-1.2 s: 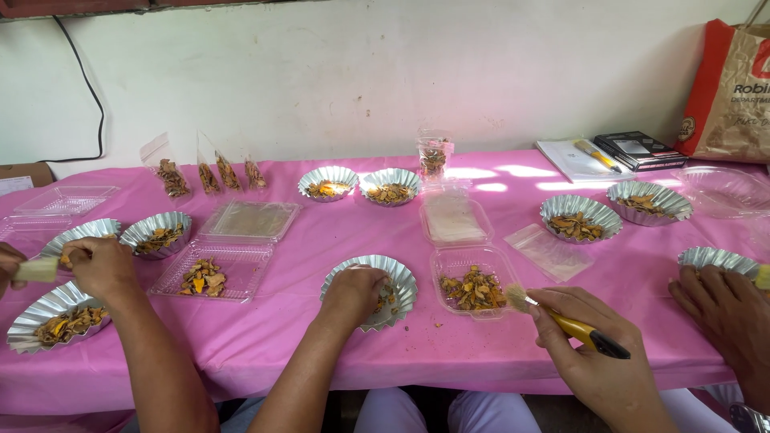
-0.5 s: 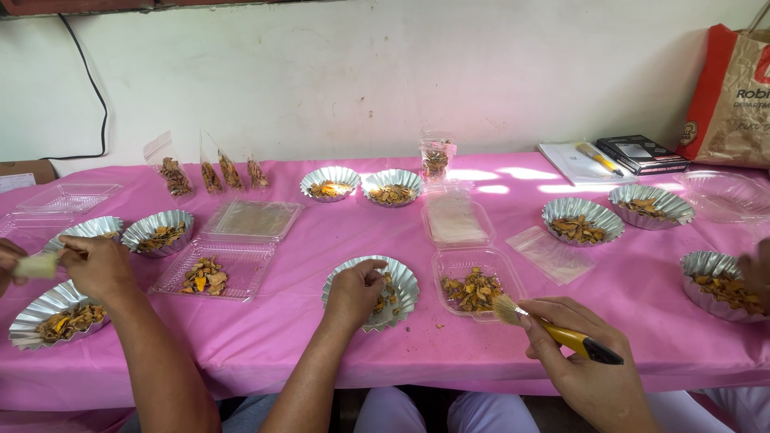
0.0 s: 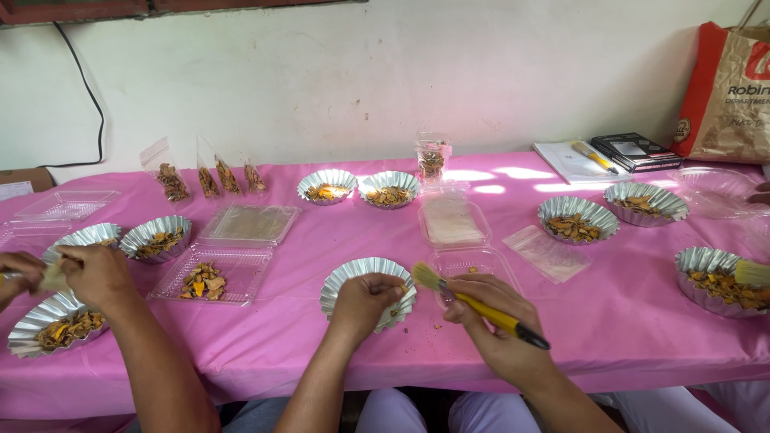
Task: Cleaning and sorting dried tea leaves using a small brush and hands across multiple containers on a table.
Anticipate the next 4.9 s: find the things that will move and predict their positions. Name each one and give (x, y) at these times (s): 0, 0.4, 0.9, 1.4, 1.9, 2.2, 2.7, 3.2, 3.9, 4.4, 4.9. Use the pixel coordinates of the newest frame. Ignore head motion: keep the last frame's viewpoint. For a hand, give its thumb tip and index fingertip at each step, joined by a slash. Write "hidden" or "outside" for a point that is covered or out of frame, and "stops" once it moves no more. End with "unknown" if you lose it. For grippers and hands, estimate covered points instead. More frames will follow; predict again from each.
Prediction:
yellow-handled paintbrush: (481, 308) (484, 316) (470, 320) (474, 328) (481, 334) (536, 343) (494, 363) (501, 357) (490, 333) (534, 356) (481, 357)
small yellow-brown dried leaf piece: (404, 287) (414, 292) (412, 289) (445, 321) (444, 325) (427, 312) (416, 311) (416, 309) (451, 326) (432, 321) (419, 311)
left hand: (402, 291)/(405, 285) (413, 296)/(416, 288) (414, 293)/(418, 288) (443, 318)/(448, 314) (442, 332)/(448, 324) (421, 316)/(428, 317) (417, 310)/(423, 312) (411, 311)/(415, 309) (441, 332)/(445, 332) (427, 322)/(433, 321) (414, 314)/(421, 313)
right hand: (452, 307)/(446, 287) (456, 311)/(448, 304) (453, 320)/(443, 309) (452, 319)/(448, 325) (450, 330)/(444, 337) (494, 331)/(485, 316) (477, 357)/(464, 343) (471, 343)/(462, 340) (458, 329)/(457, 337) (505, 337)/(483, 333) (462, 349)/(451, 346)

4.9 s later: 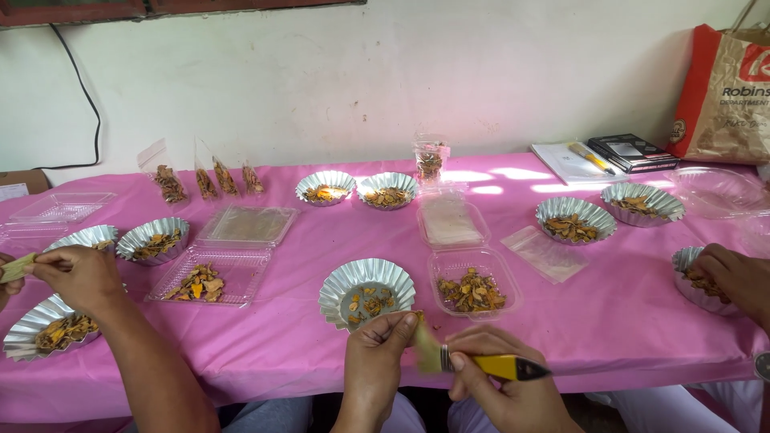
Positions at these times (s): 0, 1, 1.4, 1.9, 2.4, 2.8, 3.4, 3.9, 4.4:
yellow-handled paintbrush: (481, 362) (651, 355) (625, 361) (629, 365) (604, 362) (479, 324) (495, 341) (479, 351) (530, 359)
thin brown dried leaf piece: hidden hidden hidden hidden hidden (407, 305) (423, 313) (441, 331) (436, 331)
left hand: (413, 319)/(420, 318) (416, 266)/(435, 260) (339, 305)/(351, 309) (355, 312)/(361, 302) (357, 290)/(372, 275) (407, 309)/(408, 283) (415, 312)/(414, 283) (435, 335)/(437, 305) (432, 337)/(438, 331)
right hand: (462, 354)/(451, 351) (618, 331)/(601, 323) (588, 338)/(571, 334) (590, 342)/(571, 334) (564, 342)/(547, 337) (460, 324)/(449, 312) (470, 334)/(463, 343) (447, 338)/(444, 348) (507, 342)/(481, 322)

